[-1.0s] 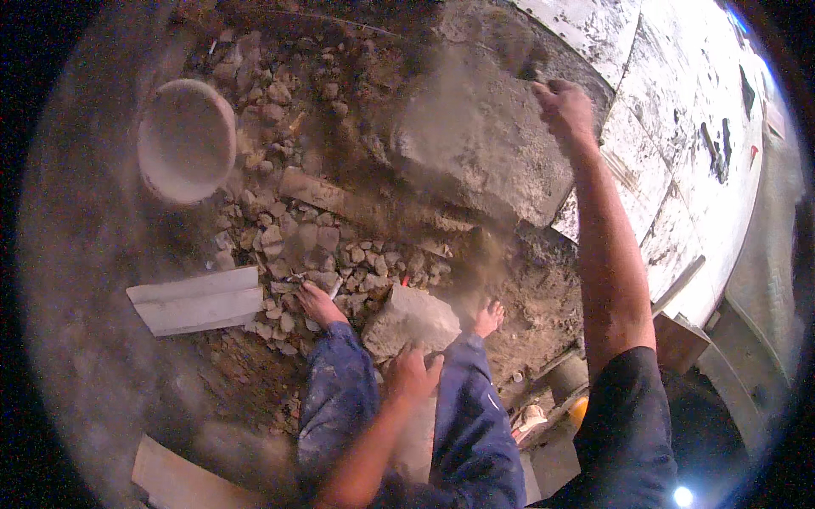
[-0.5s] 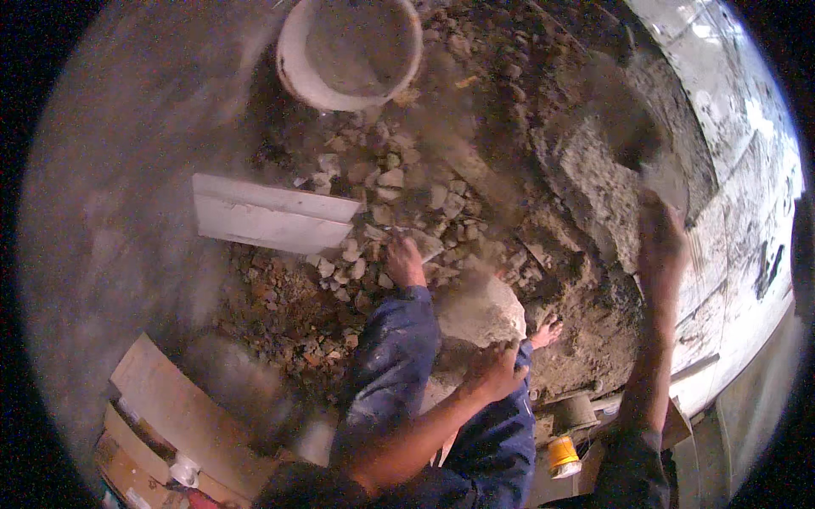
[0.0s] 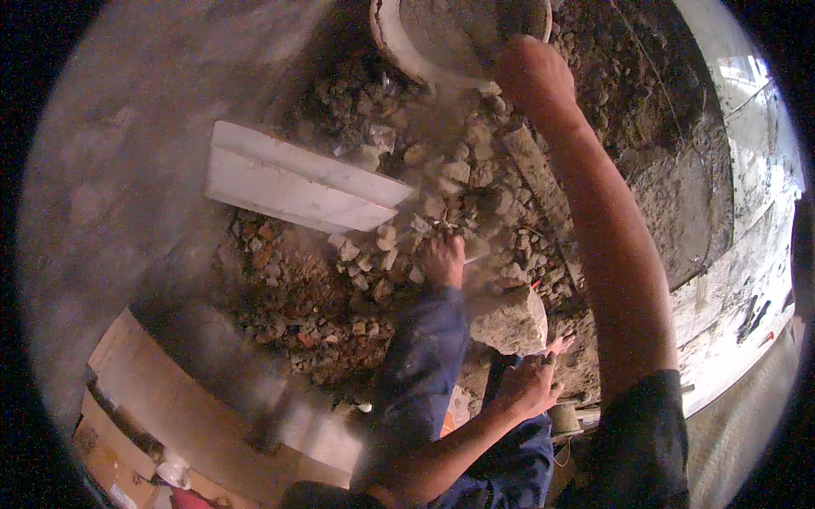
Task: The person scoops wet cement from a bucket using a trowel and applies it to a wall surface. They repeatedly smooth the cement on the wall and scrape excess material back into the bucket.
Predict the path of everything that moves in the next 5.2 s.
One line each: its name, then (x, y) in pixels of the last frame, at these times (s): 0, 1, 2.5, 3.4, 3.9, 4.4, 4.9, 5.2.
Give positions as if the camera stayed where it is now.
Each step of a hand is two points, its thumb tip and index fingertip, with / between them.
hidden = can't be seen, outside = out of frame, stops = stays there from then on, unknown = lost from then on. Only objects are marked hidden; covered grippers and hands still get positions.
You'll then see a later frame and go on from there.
metal trowel: (512, 23) (698, 254) (712, 203) (663, 231) (484, 38) (633, 160) (474, 27) (517, 61)
left hand: (560, 381)/(554, 353) (539, 390)/(533, 358) (538, 385)/(526, 355) (543, 385)/(534, 355) (547, 394)/(535, 376) (548, 390)/(538, 368) (557, 395)/(552, 370) (541, 402)/(542, 375)
right hand: (508, 63)/(518, 65) (689, 285)/(687, 285) (712, 234)/(703, 238) (653, 297)/(657, 287) (489, 80)/(497, 86) (634, 221)/(622, 218) (473, 82)/(479, 82) (519, 141)/(525, 138)

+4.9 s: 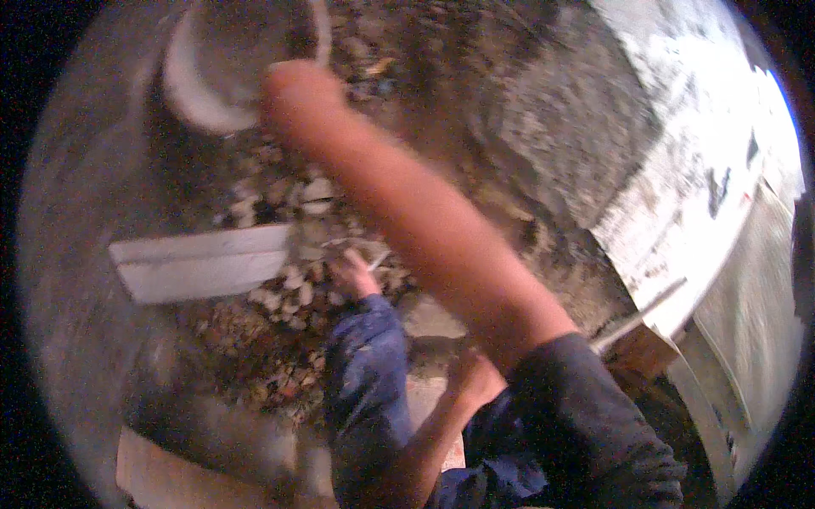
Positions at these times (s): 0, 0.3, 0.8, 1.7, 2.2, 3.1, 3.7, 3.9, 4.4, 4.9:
metal trowel: (261, 53) (290, 67) (644, 192) (654, 194) (620, 226) (527, 202) (404, 175) (401, 164) (427, 222) (479, 315)
left hand: (518, 364)/(506, 340) (509, 376)/(500, 347) (500, 373)/(475, 347) (492, 368)/(467, 343) (492, 365)/(469, 338) (496, 369)/(474, 346) (501, 372)/(480, 346) (501, 376)/(478, 349) (488, 388)/(483, 384) (475, 413)/(461, 400)
right hand: (280, 104)/(289, 100) (324, 142)/(341, 132) (629, 227)/(627, 228) (653, 225)/(656, 225) (624, 259)/(619, 264) (463, 247)/(480, 231) (423, 206)/(433, 192) (428, 227)/(440, 219) (430, 289)/(442, 284) (481, 362)/(492, 360)

